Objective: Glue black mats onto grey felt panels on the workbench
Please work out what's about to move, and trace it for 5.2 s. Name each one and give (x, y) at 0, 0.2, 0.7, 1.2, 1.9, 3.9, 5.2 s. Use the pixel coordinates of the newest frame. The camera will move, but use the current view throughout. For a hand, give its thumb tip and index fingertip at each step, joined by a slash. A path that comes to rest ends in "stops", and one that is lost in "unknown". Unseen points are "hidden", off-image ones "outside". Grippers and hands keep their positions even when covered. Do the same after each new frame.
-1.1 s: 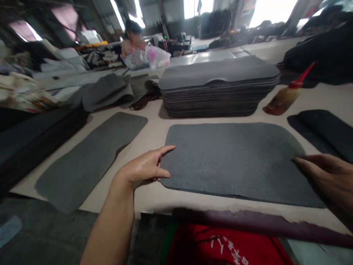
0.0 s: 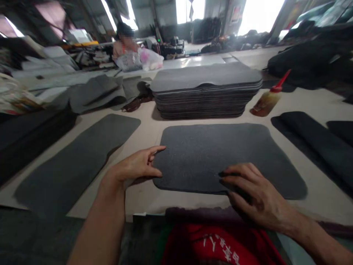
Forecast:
grey felt panel: (223, 158) (223, 158) (224, 158) (222, 158) (227, 160) (221, 161) (214, 157)
left hand: (162, 174)/(164, 148) (161, 174)/(165, 149) (160, 176)/(165, 150) (161, 165)/(160, 146) (160, 192)/(169, 173) (169, 174)/(172, 171) (175, 185)/(169, 159)
right hand: (230, 190)/(221, 183) (232, 191)/(225, 190) (233, 193)/(226, 196) (230, 197)/(228, 200) (242, 191)/(239, 192) (263, 168)/(254, 162) (278, 184)/(280, 160)

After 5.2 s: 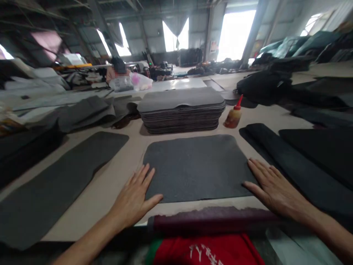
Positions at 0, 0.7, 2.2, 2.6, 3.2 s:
grey felt panel: (194, 166) (185, 169) hidden (221, 172) (179, 23)
left hand: (159, 196)/(154, 171) (169, 159)/(164, 148) unknown
right hand: (247, 185)/(248, 165) (208, 147)/(215, 137) unknown

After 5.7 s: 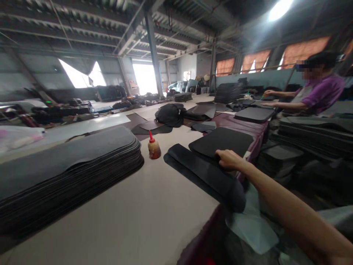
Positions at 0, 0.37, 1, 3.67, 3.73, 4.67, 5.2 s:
black mat: (222, 143) (215, 147) hidden (110, 251) (103, 260) outside outside
glue bottle with red nozzle: (154, 149) (154, 149) (154, 149) hidden (158, 146) (97, 237) (89, 264)
right hand: (222, 161)/(217, 157) (225, 150)/(223, 149) outside unknown

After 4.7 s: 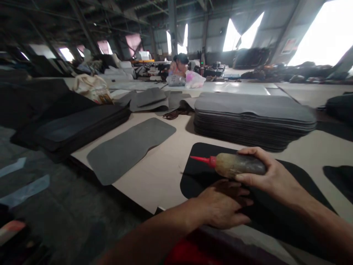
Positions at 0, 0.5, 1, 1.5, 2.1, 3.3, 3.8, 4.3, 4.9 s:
glue bottle with red nozzle: (234, 165) (225, 173) (219, 176) (215, 178) (214, 164) (214, 159) (215, 145) (215, 138) (244, 145)
left hand: (252, 223)/(252, 205) (252, 224)/(252, 213) (252, 224)/(248, 217) (252, 224)/(249, 215) (252, 223)/(253, 209) (253, 224)/(254, 208) (252, 225)/(255, 208) (253, 226)/(254, 208) (250, 220)/(253, 205)
right hand: (236, 173)/(239, 156) (223, 177)/(224, 163) (216, 180)/(215, 169) (215, 180)/(214, 173) (217, 166)/(215, 162) (215, 158)/(215, 155) (215, 148)/(217, 144) (214, 140)/(216, 135) (245, 147)/(245, 141)

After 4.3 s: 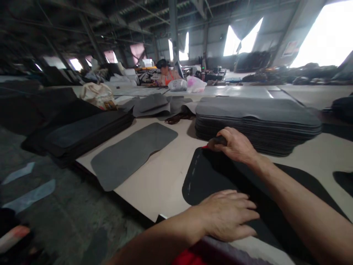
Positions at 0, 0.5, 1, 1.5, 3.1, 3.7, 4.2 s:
black mat: (255, 193) (257, 197) (256, 197) (254, 196) (250, 192) (251, 194) (266, 200)
glue bottle with red nozzle: (216, 143) (248, 150) (321, 170) outside hidden (315, 259) (228, 205)
left hand: (259, 237)/(260, 217) (255, 230)/(258, 214) (244, 211)/(243, 195) (242, 208)/(243, 194) (241, 204)/(237, 194) (190, 178)/(195, 175) (179, 180)/(188, 178)
right hand: (216, 145)/(218, 140) (248, 152)/(247, 146) (314, 170)/(329, 169) outside unknown

